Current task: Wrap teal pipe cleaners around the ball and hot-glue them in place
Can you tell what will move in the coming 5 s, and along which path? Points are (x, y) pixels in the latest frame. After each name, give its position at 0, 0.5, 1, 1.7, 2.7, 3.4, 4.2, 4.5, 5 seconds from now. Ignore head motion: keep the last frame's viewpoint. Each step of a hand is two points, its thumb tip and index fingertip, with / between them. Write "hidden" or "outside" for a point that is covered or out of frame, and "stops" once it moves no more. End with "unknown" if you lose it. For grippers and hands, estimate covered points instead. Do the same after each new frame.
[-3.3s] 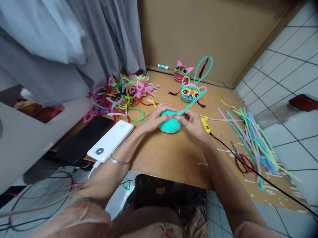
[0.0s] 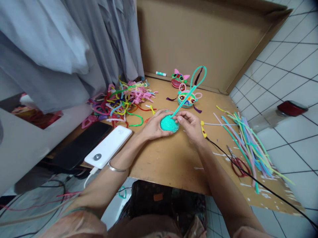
teal wrapped ball: (169, 124) (163, 119) (165, 119) (168, 124) (169, 127) stops
yellow hot glue gun: (203, 128) (195, 123) (200, 112) (191, 110) (192, 111) stops
teal pipe cleaner: (184, 101) (164, 89) (175, 93) (183, 99) (187, 105) (189, 104) (190, 106) stops
left hand: (173, 134)/(172, 114) (167, 122)/(161, 108) (168, 126)/(165, 109) (169, 132)/(169, 113) (168, 136)/(171, 116) (168, 137)/(171, 116) stops
right hand: (176, 117)/(176, 116) (192, 123)/(200, 127) (197, 118)/(203, 115) (191, 117)/(196, 114) (192, 119)/(195, 115) (192, 119)/(196, 116) stops

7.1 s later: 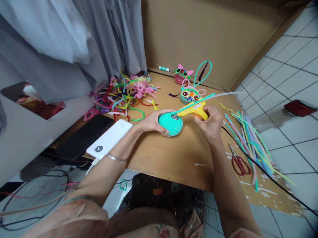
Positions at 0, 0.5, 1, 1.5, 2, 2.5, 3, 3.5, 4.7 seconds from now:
right hand: (196, 116)/(200, 114) (198, 117)/(203, 114) (196, 116)/(201, 115) (197, 116)/(200, 114) (198, 117)/(201, 115) (197, 117)/(200, 116) (198, 116)/(202, 115) (199, 116)/(203, 115) (176, 113)/(180, 114)

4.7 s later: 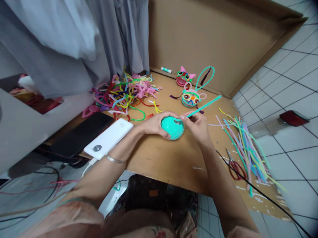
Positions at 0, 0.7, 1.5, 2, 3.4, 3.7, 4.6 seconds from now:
teal wrapped ball: (172, 127) (172, 128) (173, 127) (172, 126) (168, 120) stops
yellow hot glue gun: hidden (200, 136) hidden hidden (192, 123) (193, 123) (193, 103)
teal pipe cleaner: (201, 108) (196, 108) (197, 110) (197, 108) (184, 106) (184, 108) (182, 104)
left hand: (171, 138)/(178, 120) (168, 139)/(179, 120) (169, 137)/(175, 119) (171, 136)/(175, 119) (170, 127)/(168, 111) (169, 129)/(168, 111) (165, 128)/(167, 111)
right hand: (179, 116)/(182, 118) (176, 122)/(183, 122) (175, 121)/(182, 123) (175, 117)/(182, 122) (192, 123)/(197, 124) (189, 125)/(198, 127) (192, 110)/(196, 105)

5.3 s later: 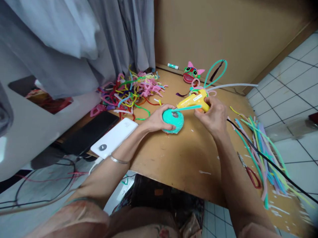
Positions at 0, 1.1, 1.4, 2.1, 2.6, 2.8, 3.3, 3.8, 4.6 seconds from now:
yellow hot glue gun: (197, 100) (197, 100) (196, 101) (195, 102) (199, 102) (201, 105) stops
teal pipe cleaner: (187, 108) (192, 108) (193, 108) (193, 108) (196, 110) (195, 111) (195, 114) (195, 111) (196, 115)
right hand: (195, 108)/(200, 103) (197, 109)/(201, 103) (198, 111)/(200, 105) (198, 112)/(201, 107) (200, 113)/(204, 110) (201, 115)/(205, 112) stops

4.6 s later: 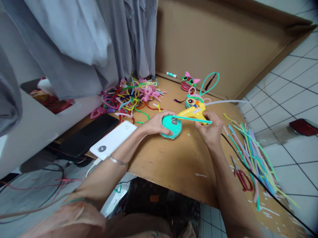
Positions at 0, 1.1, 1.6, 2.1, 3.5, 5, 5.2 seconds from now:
yellow hot glue gun: (196, 111) (197, 111) (200, 113) (197, 126) (205, 135) stops
teal pipe cleaner: (193, 120) (193, 121) (195, 109) (190, 122) (197, 124) stops
left hand: (172, 135)/(176, 117) (172, 135)/(176, 117) (172, 134)/(175, 117) (172, 133)/(174, 117) (174, 136)/(177, 120) (173, 120)/(175, 120) (173, 120)/(175, 119)
right hand: (198, 121)/(200, 118) (198, 120)/(201, 119) (197, 120)/(201, 119) (195, 127)/(202, 128) (182, 122)/(184, 124) (178, 125)/(179, 129) (178, 125)/(179, 128)

